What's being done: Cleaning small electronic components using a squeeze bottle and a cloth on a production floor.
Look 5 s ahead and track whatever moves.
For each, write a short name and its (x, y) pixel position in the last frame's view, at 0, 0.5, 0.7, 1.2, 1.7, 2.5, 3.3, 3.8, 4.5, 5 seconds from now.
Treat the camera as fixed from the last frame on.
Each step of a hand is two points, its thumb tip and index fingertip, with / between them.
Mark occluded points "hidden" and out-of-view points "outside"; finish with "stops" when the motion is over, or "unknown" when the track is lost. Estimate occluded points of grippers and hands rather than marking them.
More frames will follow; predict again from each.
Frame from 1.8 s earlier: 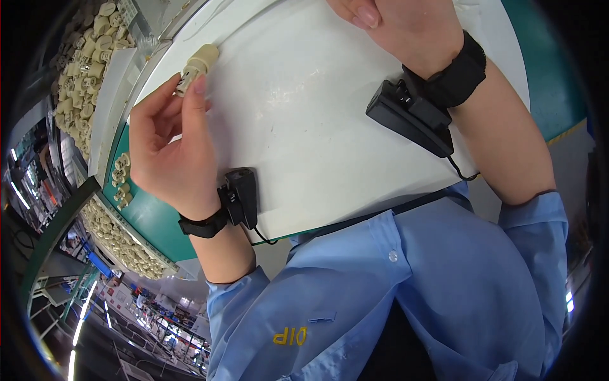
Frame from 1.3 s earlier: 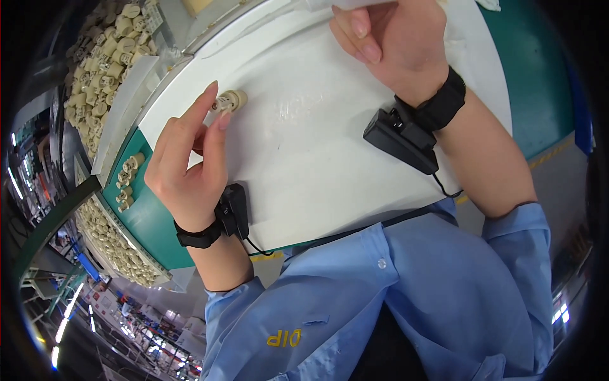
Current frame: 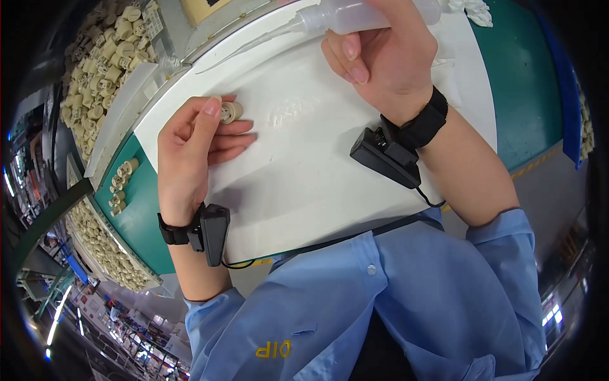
translucent squeeze bottle with long nozzle: (362, 13) (351, 13) (350, 18) (349, 8) (372, 5) (376, 1) outside outside stops
cream cylindrical socket component: (229, 111) (226, 111) (223, 114) (227, 113) (140, 217) hidden hidden hidden hidden hidden
left hand: (213, 97)/(231, 102) (211, 95)/(229, 100) (201, 95)/(230, 100) (216, 100)/(232, 102) (126, 222)/(135, 211) (89, 238)/(91, 226) outside outside outside (262, 111)/(254, 80)
right hand: outside outside outside/(318, 1) outside/(331, 1) outside outside outside outside outside outside

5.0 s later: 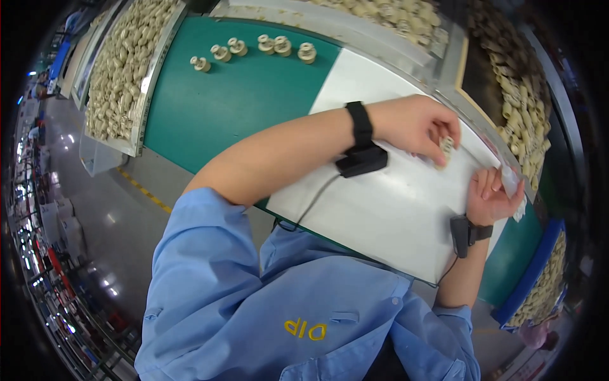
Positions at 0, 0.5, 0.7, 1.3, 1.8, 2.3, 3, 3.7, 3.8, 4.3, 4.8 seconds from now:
translucent squeeze bottle with long nozzle: (511, 182) (516, 181) (519, 184) (517, 185) (506, 170) (489, 171) (485, 168) stops
cream cylindrical socket component: (444, 150) (461, 160) (467, 160) (459, 151) (433, 143) (418, 121) stops
left hand: (441, 166)/(449, 149) (454, 173)/(466, 163) (456, 173)/(468, 164) (455, 159)/(466, 159) (424, 143)/(427, 134) (405, 130)/(403, 124) stops
right hand: (524, 177)/(508, 170) (528, 178)/(509, 183) (530, 184)/(512, 183) (530, 184)/(512, 171) (520, 164)/(499, 166) (505, 161)/(484, 160) (500, 149)/(483, 161) stops

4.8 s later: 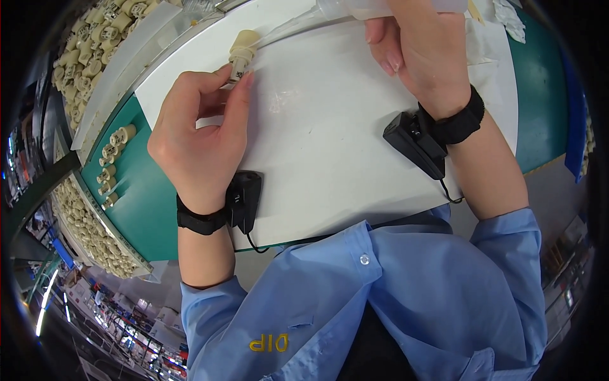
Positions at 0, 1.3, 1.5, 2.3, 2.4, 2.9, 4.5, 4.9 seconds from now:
translucent squeeze bottle with long nozzle: (383, 4) (372, 9) (373, 9) (361, 12) stops
cream cylindrical socket component: (242, 54) (235, 53) (235, 52) (233, 54) stops
left hand: (242, 77)/(224, 79) (237, 73)/(221, 65) (238, 73)/(220, 59) (237, 74)/(217, 70) (237, 73)/(216, 70) (237, 72)/(216, 73) (233, 71)/(209, 73) (231, 71)/(206, 71)

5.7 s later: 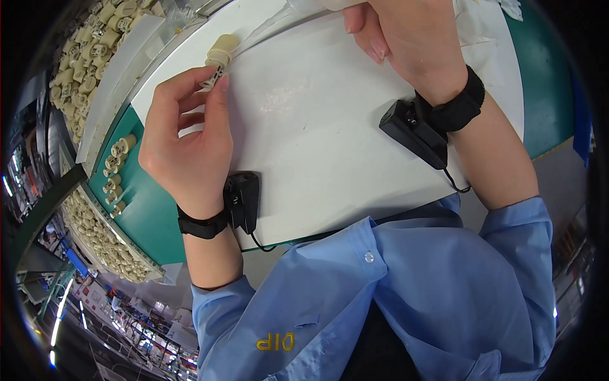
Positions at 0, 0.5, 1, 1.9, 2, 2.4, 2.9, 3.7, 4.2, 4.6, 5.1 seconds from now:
translucent squeeze bottle with long nozzle: (340, 2) (340, 2) (340, 1) (341, 3) (339, 3) hidden hidden outside outside outside outside
cream cylindrical socket component: (219, 59) (217, 60) (215, 60) (214, 62) (213, 62) (226, 88) (222, 90) (223, 91) (197, 166) (189, 226) (163, 224)
left hand: (220, 77)/(205, 70) (219, 78)/(204, 69) (221, 78)/(202, 75) (220, 77)/(198, 78) (218, 78)/(197, 78) (220, 97)/(205, 74) (200, 73)/(230, 71) (205, 75)/(231, 79) (140, 220)/(167, 139) (184, 263)/(165, 179) (135, 266)/(139, 189)

